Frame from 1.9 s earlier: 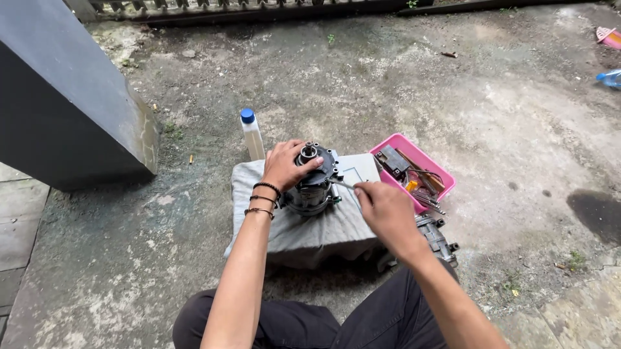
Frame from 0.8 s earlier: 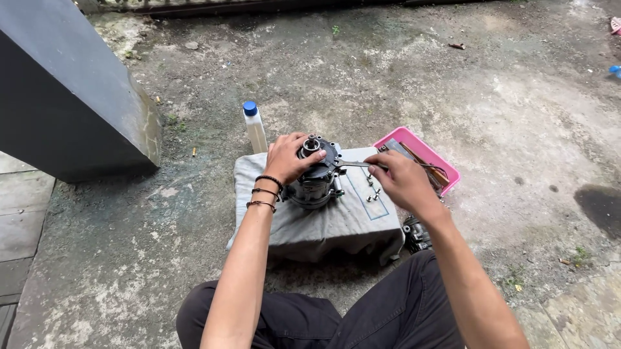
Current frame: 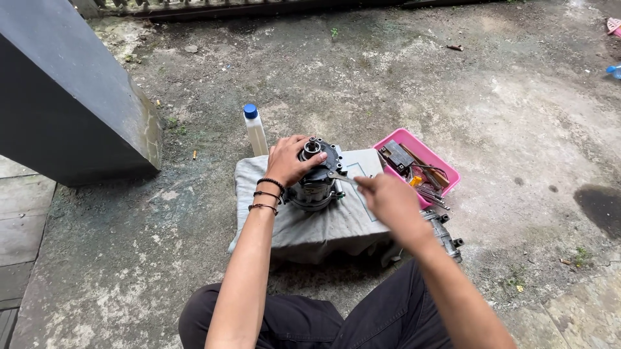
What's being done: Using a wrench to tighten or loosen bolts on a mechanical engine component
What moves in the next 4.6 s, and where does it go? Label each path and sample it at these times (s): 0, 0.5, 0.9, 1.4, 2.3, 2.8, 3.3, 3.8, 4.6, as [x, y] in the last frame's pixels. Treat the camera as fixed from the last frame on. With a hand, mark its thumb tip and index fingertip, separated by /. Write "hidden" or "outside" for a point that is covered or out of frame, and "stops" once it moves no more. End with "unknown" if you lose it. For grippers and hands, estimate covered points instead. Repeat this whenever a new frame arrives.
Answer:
silver open-ended wrench: [356, 184] [363, 174] [351, 190] [356, 168] [351, 189] [358, 169] [362, 174] [346, 194] [357, 182]
right hand: [362, 192]/[356, 185] [366, 179]/[363, 173] [352, 197]/[350, 188] [364, 171]/[355, 167] [352, 197]/[350, 187] [368, 172]/[361, 168] [369, 182]/[365, 175] [347, 202]/[344, 191] [362, 189]/[359, 182]

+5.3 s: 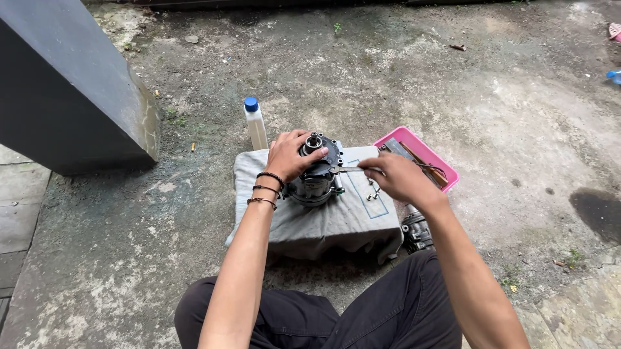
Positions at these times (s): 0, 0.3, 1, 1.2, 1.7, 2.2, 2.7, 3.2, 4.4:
silver open-ended wrench: [358, 170] [364, 153] [347, 189] [355, 176] [357, 177] [340, 188] [357, 163] [355, 179] [337, 190]
left hand: [326, 151]/[317, 133] [323, 143]/[317, 133] [319, 135]/[315, 133] [319, 135]/[315, 132] [319, 134]/[316, 132] [320, 135]/[315, 132] [322, 138]/[315, 133] stops
right hand: [369, 173]/[362, 168] [369, 161]/[363, 155] [348, 195]/[347, 188] [366, 185]/[360, 178] [364, 185]/[358, 177] [338, 197]/[340, 186] [364, 166]/[351, 160] [357, 187]/[352, 178] [332, 201]/[339, 181]

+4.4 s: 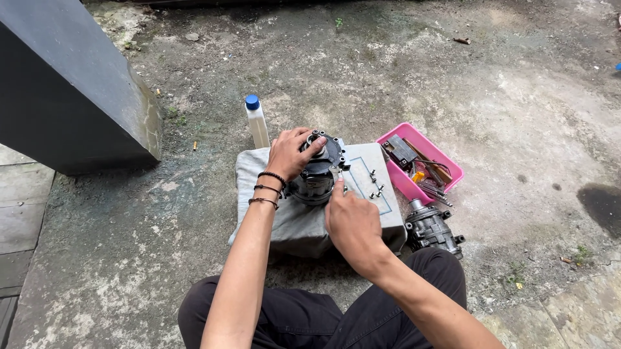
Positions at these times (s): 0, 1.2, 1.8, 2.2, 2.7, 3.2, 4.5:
silver open-ended wrench: [339, 190] [341, 189] [365, 150] [356, 184] [349, 188] [344, 190] [345, 191]
right hand: [333, 201]/[340, 180] [346, 205]/[343, 179] [373, 156]/[367, 149] [363, 191]/[360, 185] [348, 196]/[346, 185] [339, 203]/[341, 186] [342, 201]/[343, 190]

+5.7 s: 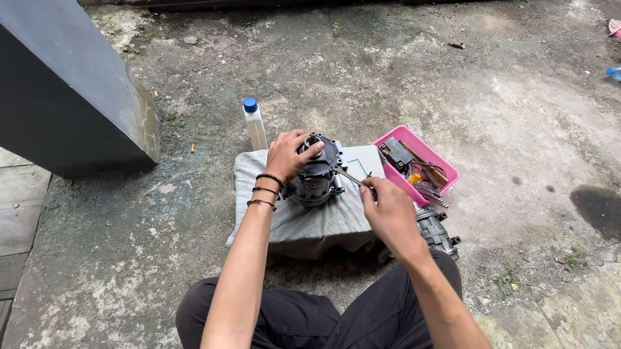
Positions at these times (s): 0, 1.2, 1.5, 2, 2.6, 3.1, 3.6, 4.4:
silver open-ended wrench: [356, 181] [353, 152] [361, 168] [332, 199] [327, 195] [336, 189] [354, 196] [319, 195]
right hand: [362, 192]/[361, 189] [363, 153]/[357, 151] [367, 187]/[363, 181] [326, 201]/[326, 203] [318, 197]/[318, 195] [328, 189]/[326, 189] [358, 195]/[350, 183] [316, 199]/[315, 193]

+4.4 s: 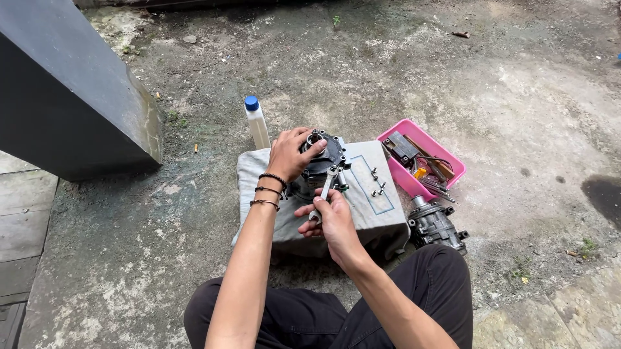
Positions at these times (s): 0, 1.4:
right hand: [320, 198]/[319, 192] [335, 195]/[333, 188]

